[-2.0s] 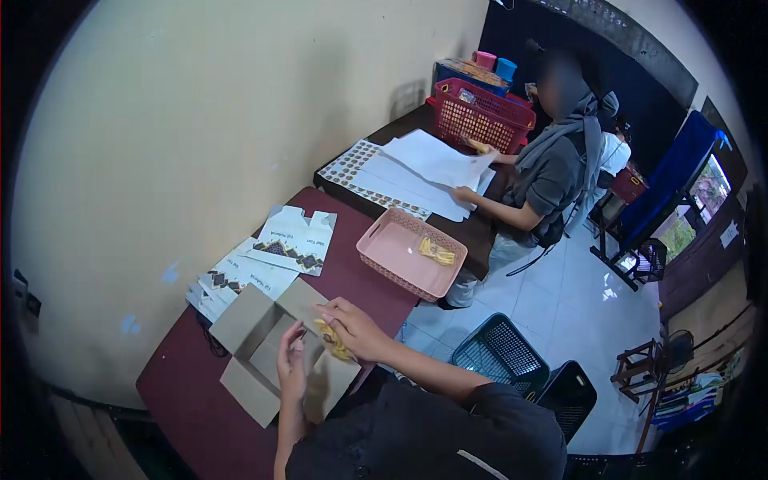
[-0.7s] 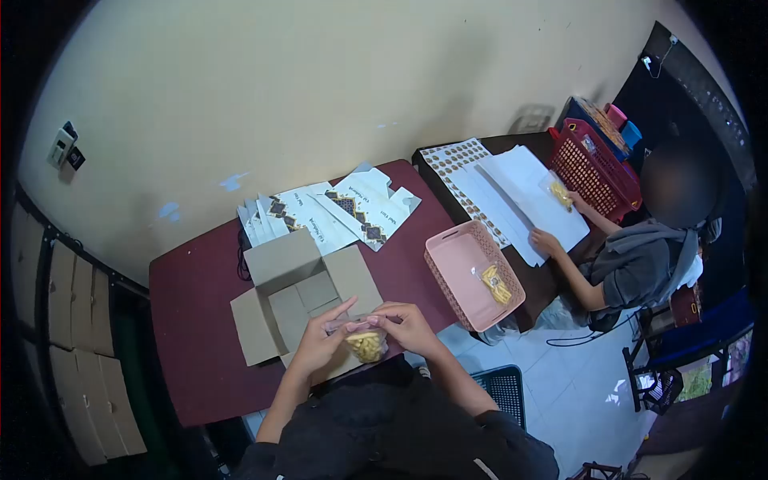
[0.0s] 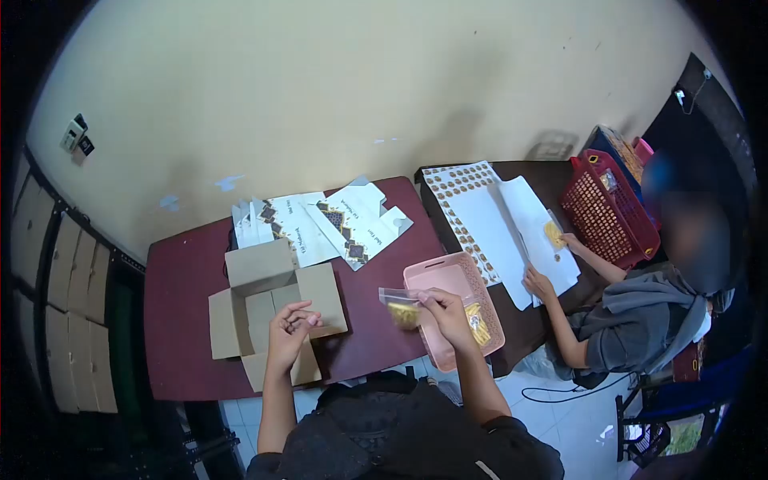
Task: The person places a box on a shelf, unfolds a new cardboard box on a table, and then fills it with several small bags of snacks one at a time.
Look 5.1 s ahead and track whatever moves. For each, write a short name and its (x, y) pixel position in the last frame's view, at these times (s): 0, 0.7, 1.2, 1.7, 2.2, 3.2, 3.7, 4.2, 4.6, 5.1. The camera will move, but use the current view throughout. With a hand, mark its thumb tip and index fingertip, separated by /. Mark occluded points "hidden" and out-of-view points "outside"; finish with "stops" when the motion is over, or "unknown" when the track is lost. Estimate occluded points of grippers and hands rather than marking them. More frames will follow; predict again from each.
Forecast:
clear bag of yellow snacks: (402, 311) (340, 332) (287, 323) (245, 334) (233, 333) (229, 333) (228, 329) (236, 356) (245, 321) (230, 339)
left hand: (315, 319)/(312, 305) (334, 331)/(327, 310) (286, 329)/(284, 312) (235, 334)/(246, 323) (224, 332)/(235, 322) (233, 345)/(233, 321) (233, 343)/(231, 315) (225, 331)/(233, 322) (215, 323)/(216, 299) (227, 329)/(229, 319)
right hand: (420, 298)/(411, 301) (337, 324)/(347, 282) (289, 326)/(291, 311) (250, 331)/(251, 319) (233, 328)/(232, 324) (230, 323)/(233, 324) (238, 311)/(237, 307) (246, 331)/(247, 331) (257, 306)/(256, 298) (233, 317)/(233, 298)

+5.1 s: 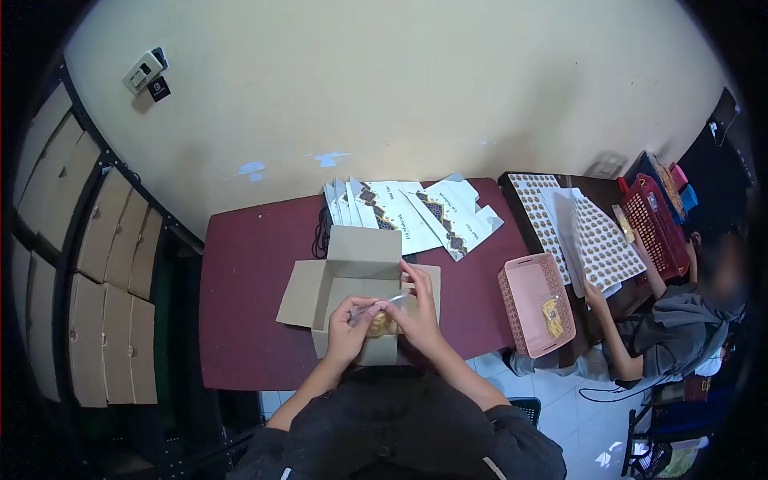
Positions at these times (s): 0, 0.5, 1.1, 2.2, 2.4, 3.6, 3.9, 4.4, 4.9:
clear bag of yellow snacks: (382, 322) (383, 332) (386, 304) (345, 307) (340, 307) (377, 310) stops
left hand: (377, 310)/(375, 300) (363, 305)/(378, 302) (373, 330)/(369, 301) (336, 318)/(326, 295) (320, 321)/(308, 296) (425, 359)/(434, 327) (531, 344)/(545, 332) (554, 320)/(533, 310) (548, 312)/(542, 314)
right hand: (391, 297)/(394, 277) (394, 303)/(384, 304) (414, 279)/(400, 279) (344, 296)/(359, 284) (347, 296)/(352, 290) (493, 309)/(487, 303) (557, 325)/(555, 321) (556, 330)/(556, 323) (561, 323)/(564, 315)

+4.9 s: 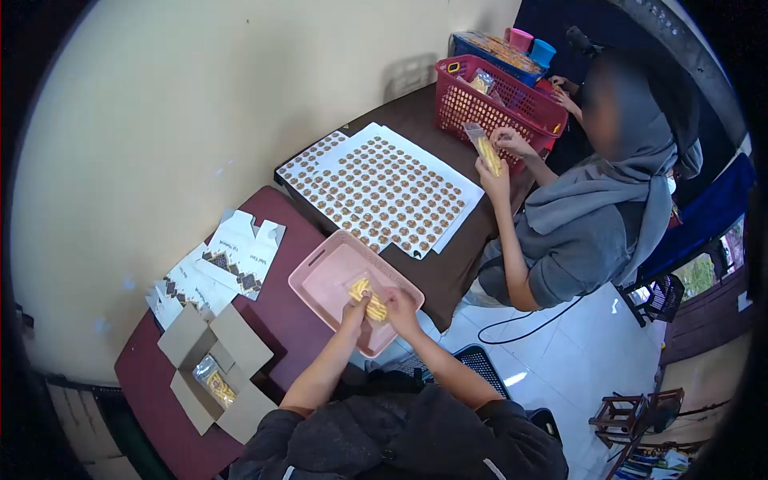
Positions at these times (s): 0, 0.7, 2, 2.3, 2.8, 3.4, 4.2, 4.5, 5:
clear bag of yellow snacks: (368, 300) (310, 318) (196, 397) (192, 394) (192, 388) (179, 396) (191, 409) (186, 403) (173, 397)
left hand: (368, 295)/(368, 297) (299, 320)/(299, 306) (183, 399)/(182, 388) (176, 395)/(178, 385) (172, 389)/(173, 377) (182, 414)/(163, 391) (166, 405)/(168, 403) (149, 404)/(149, 394) (168, 401)/(162, 387)
right hand: (384, 303)/(384, 290) (312, 313)/(309, 318) (185, 396)/(190, 397) (176, 392)/(186, 396) (182, 382)/(184, 385) (167, 398)/(166, 394) (176, 392)/(179, 392) (171, 379)/(179, 384) (163, 396)/(157, 388)

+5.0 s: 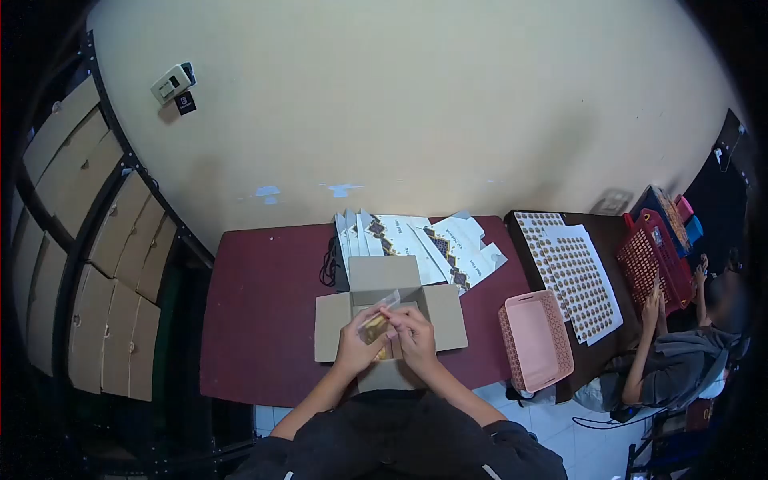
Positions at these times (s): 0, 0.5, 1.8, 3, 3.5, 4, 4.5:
clear bag of yellow snacks: (379, 326) (382, 352) (383, 340) (395, 337) (385, 339) (397, 340) (405, 340)
left hand: (390, 329)/(385, 311) (378, 327)/(390, 325) (383, 336)/(375, 304) (391, 342)/(390, 322) (377, 334)/(378, 327) (396, 345)/(387, 327) (409, 349)/(397, 326)
right hand: (392, 321)/(388, 310) (402, 319)/(397, 321) (392, 330)/(383, 331) (417, 309)/(408, 304) (391, 334)/(385, 333) (405, 328)/(394, 327) (415, 322)/(405, 320)

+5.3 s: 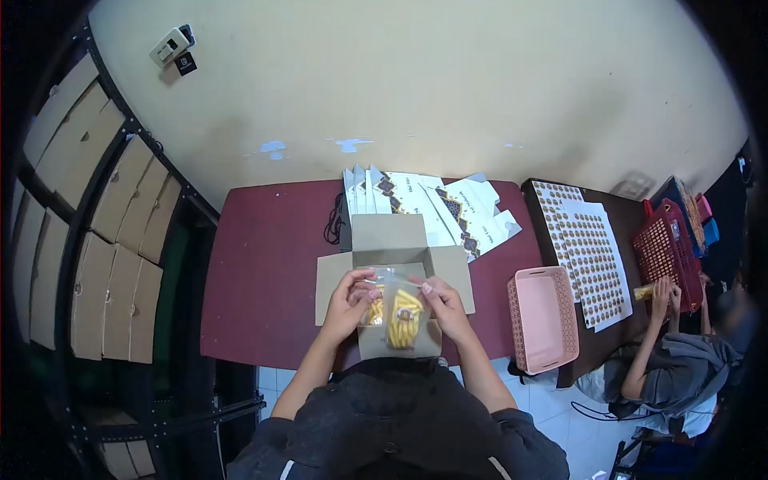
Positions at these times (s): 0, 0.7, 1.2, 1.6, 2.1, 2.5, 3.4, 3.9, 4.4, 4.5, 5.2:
clear bag of yellow snacks: (406, 317) (405, 301) (395, 310) (394, 308) (392, 318) (395, 320) (403, 302) (398, 299) stops
left hand: (380, 298)/(381, 281) (396, 312)/(399, 301) (378, 300)/(388, 287) (371, 294)/(379, 273) (357, 289)/(365, 281) (359, 280)/(357, 257) (388, 321)/(384, 288) (393, 319)/(382, 285) (401, 316)/(392, 287) (406, 319)/(398, 293) (511, 332)/(513, 317)
right hand: (418, 292)/(409, 293) (401, 304)/(410, 294) (408, 296)/(402, 298) (414, 295)/(400, 298) (409, 290)/(391, 291) (397, 306)/(383, 305) (410, 298)/(414, 287) (407, 292)/(408, 285) (412, 297)/(416, 275) (415, 295)/(418, 272) (540, 332)/(549, 318)

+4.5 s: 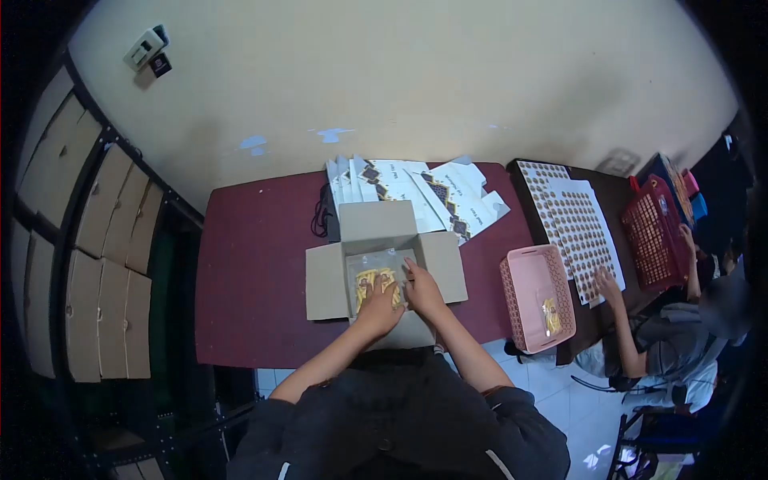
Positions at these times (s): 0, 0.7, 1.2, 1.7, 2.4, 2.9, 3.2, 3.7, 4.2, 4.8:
clear bag of yellow snacks: (550, 313) (550, 313) (551, 311) (540, 310) (544, 291) (491, 280) (443, 283) (390, 296) (391, 286) (388, 284)
left hand: (401, 308)/(391, 282) (508, 313)/(510, 298) (542, 321)/(539, 324) (542, 316)/(539, 322) (552, 287)/(547, 284) (490, 270)/(486, 274) (444, 286)/(440, 270) (397, 310)/(381, 276) (395, 298)/(382, 263) (393, 291)/(383, 269)
right hand: (409, 282)/(410, 259) (536, 311)/(544, 296) (550, 332)/(552, 321) (550, 317)/(555, 309) (561, 291)/(552, 287) (514, 279)/(500, 276) (464, 274)/(451, 273) (406, 274)/(392, 278) (399, 281)/(394, 264) (400, 270)/(395, 260)

